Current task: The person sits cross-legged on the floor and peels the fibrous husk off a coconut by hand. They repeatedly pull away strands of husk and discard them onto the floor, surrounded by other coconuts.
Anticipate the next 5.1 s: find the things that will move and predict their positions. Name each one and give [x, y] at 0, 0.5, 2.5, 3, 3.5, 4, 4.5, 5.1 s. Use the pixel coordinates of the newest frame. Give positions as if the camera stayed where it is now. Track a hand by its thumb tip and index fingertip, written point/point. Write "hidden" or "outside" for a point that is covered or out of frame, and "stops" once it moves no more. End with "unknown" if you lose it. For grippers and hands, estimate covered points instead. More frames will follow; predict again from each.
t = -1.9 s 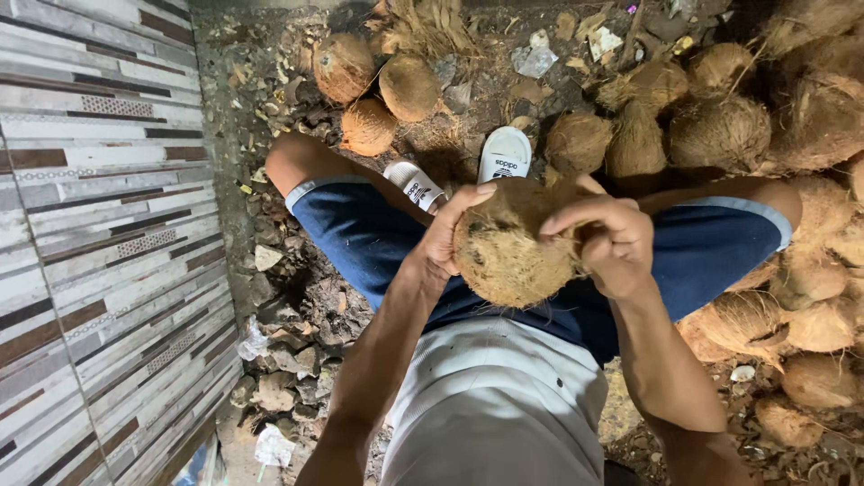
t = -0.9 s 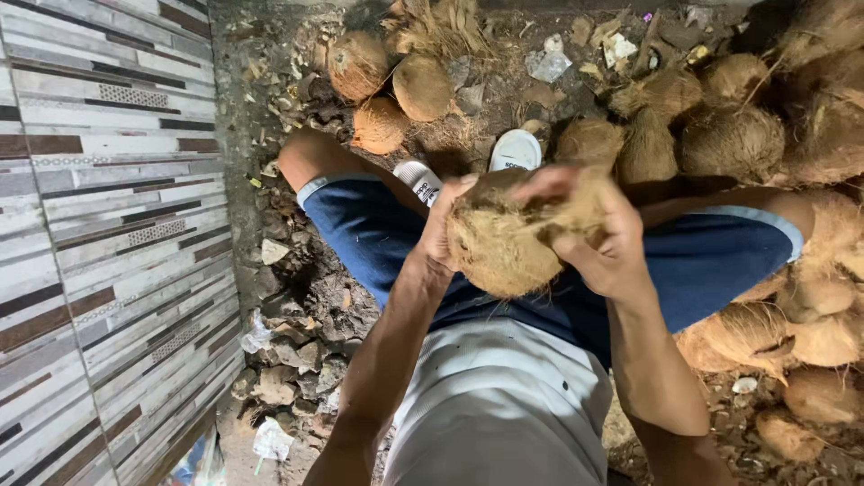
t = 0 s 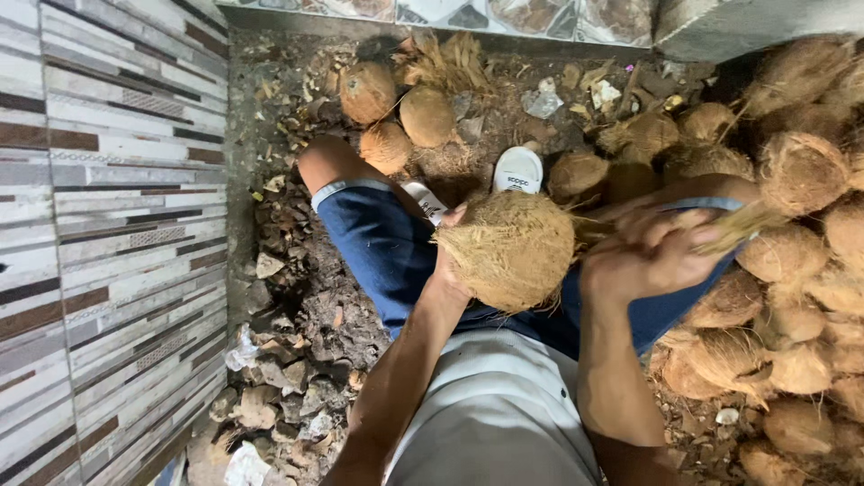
brown fibrous coconut: [510, 250] [429, 237] [454, 178] [465, 190] [507, 174] [507, 239] [504, 214] [508, 245]
large tuft of coconut husk: [732, 229] [675, 122] hidden hidden hidden hidden hidden hidden
left hand: [468, 215]/[484, 211] [378, 194]/[377, 168] [418, 184]/[438, 168] [428, 161]/[446, 164] [474, 166]/[470, 128] [441, 203]/[473, 199] [452, 200]/[483, 194] [473, 225]/[493, 226]
right hand: [703, 225]/[753, 214] [660, 138]/[665, 126] [415, 88]/[432, 66] [490, 97]/[480, 102] [504, 256]/[537, 190] [525, 296]/[538, 193] [535, 261]/[558, 218] [532, 272]/[528, 259]

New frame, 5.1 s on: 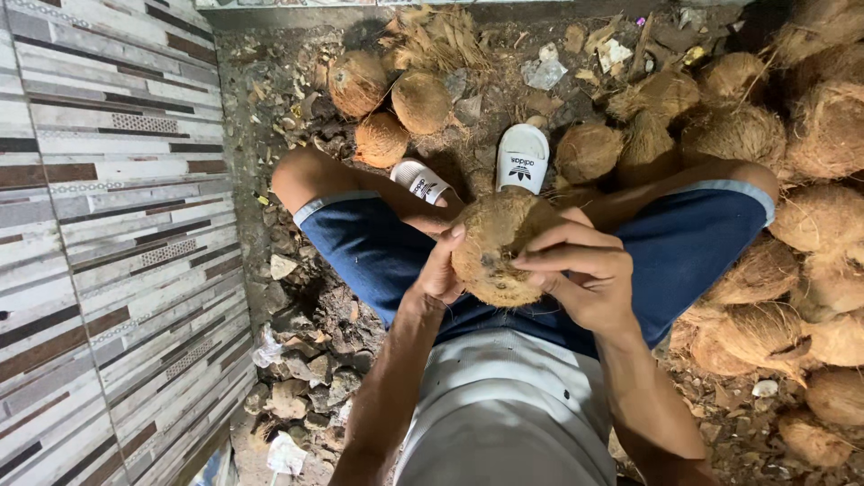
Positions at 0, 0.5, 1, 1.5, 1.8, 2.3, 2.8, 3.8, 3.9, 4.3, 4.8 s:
brown fibrous coconut: [504, 248] [503, 246] [506, 242] [505, 233] [509, 226] [496, 227] [501, 219] [499, 222] [500, 221] [505, 232] [499, 229]
small tuft of coconut husk: hidden hidden hidden hidden hidden hidden hidden hidden hidden [579, 228] [545, 240]
left hand: [468, 225]/[493, 221] [472, 222]/[498, 221] [475, 219]/[497, 216] [472, 216]/[492, 212] [474, 223]/[479, 198] [455, 211]/[468, 195] [462, 197]/[476, 185] [454, 186]/[492, 185] [455, 190]/[491, 190] [463, 201]/[491, 198] [455, 198]/[478, 193]
right hand: [523, 286]/[520, 272] [532, 260]/[521, 257] [551, 238]/[535, 247] [550, 235]/[526, 248] [581, 224]/[550, 247] [512, 273]/[501, 266] [548, 218]/[519, 229] [522, 244]/[514, 224] [521, 249]/[515, 229] [581, 215]/[569, 239] [540, 275]/[515, 228]

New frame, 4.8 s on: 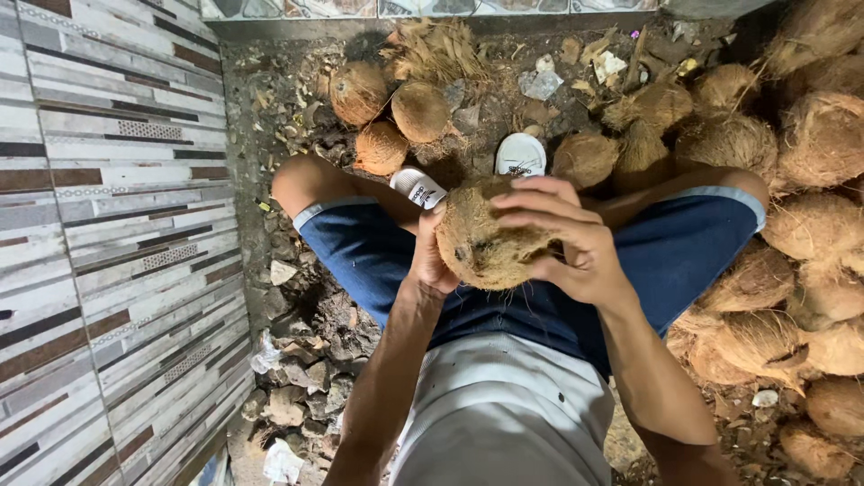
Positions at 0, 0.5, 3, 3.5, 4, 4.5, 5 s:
brown fibrous coconut: [493, 234] [494, 233] hidden [463, 199] [503, 188] [515, 254] [498, 229]
small tuft of coconut husk: [535, 243] [558, 186] [429, 42] hidden hidden hidden hidden
right hand: [530, 277]/[506, 232] [575, 202]/[543, 232] [414, 74]/[419, 43] [508, 91]/[518, 71] [511, 235]/[559, 155] [538, 305]/[544, 188] [516, 241]/[547, 219]

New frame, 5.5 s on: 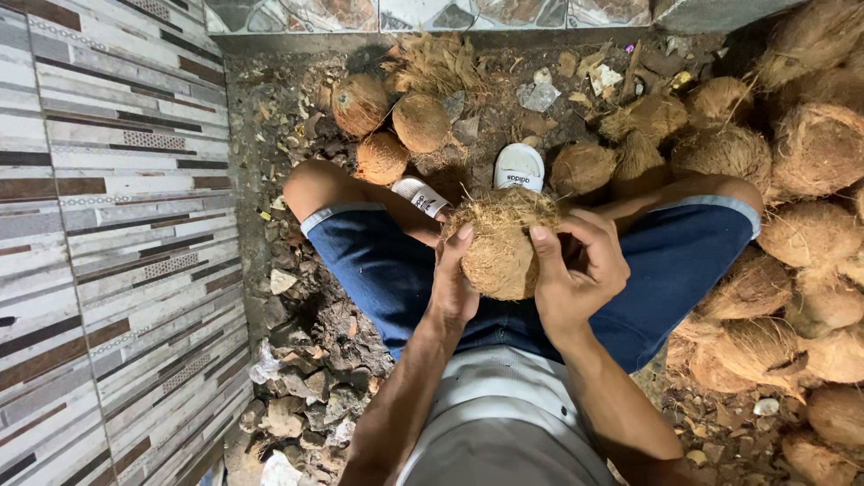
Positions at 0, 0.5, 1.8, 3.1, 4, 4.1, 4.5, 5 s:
brown fibrous coconut: [502, 244] [508, 244] [505, 250] [511, 261] [503, 263] [507, 266] [507, 271] [497, 260]
small tuft of coconut husk: hidden hidden hidden [537, 231] [525, 232] [513, 231] [566, 175] [580, 171]
left hand: [478, 217]/[460, 203] [458, 228]/[470, 204] [472, 228]/[476, 209] [482, 241]/[482, 217] [478, 235]/[482, 205] [476, 234]/[482, 209] [488, 288]/[498, 221] [467, 238]/[471, 215]
right hand: [541, 223]/[557, 226] [552, 225]/[558, 227] [529, 235]/[525, 225] [537, 222]/[526, 230] [512, 234]/[488, 233] [510, 231]/[495, 247] [575, 177]/[551, 194] [565, 187]/[556, 175]

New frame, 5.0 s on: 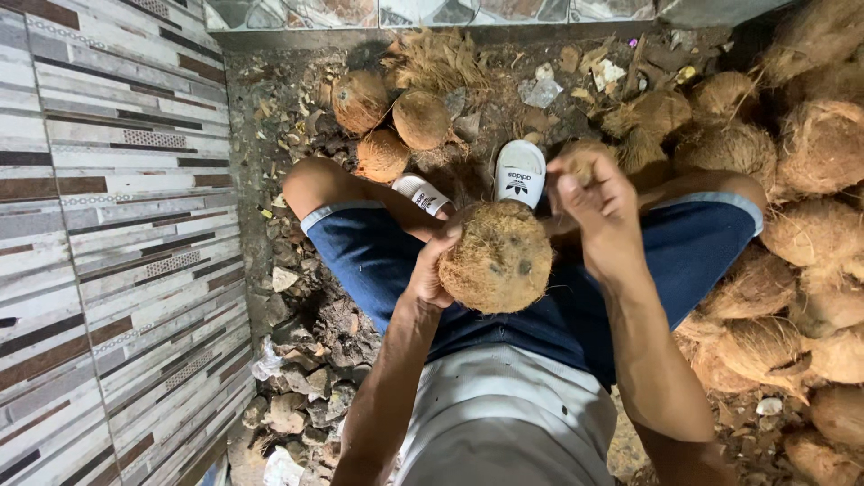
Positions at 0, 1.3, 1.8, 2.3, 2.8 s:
brown fibrous coconut: [495, 257] [432, 158] [443, 164] [453, 169] [463, 174]
small tuft of coconut husk: [578, 167] [490, 109] hidden hidden hidden
left hand: [465, 235]/[469, 212] [400, 141]/[432, 140] unknown
right hand: [562, 184]/[553, 172] [485, 114]/[484, 111] [407, 78]/[427, 53] [406, 69]/[427, 47] [520, 188]/[495, 147]

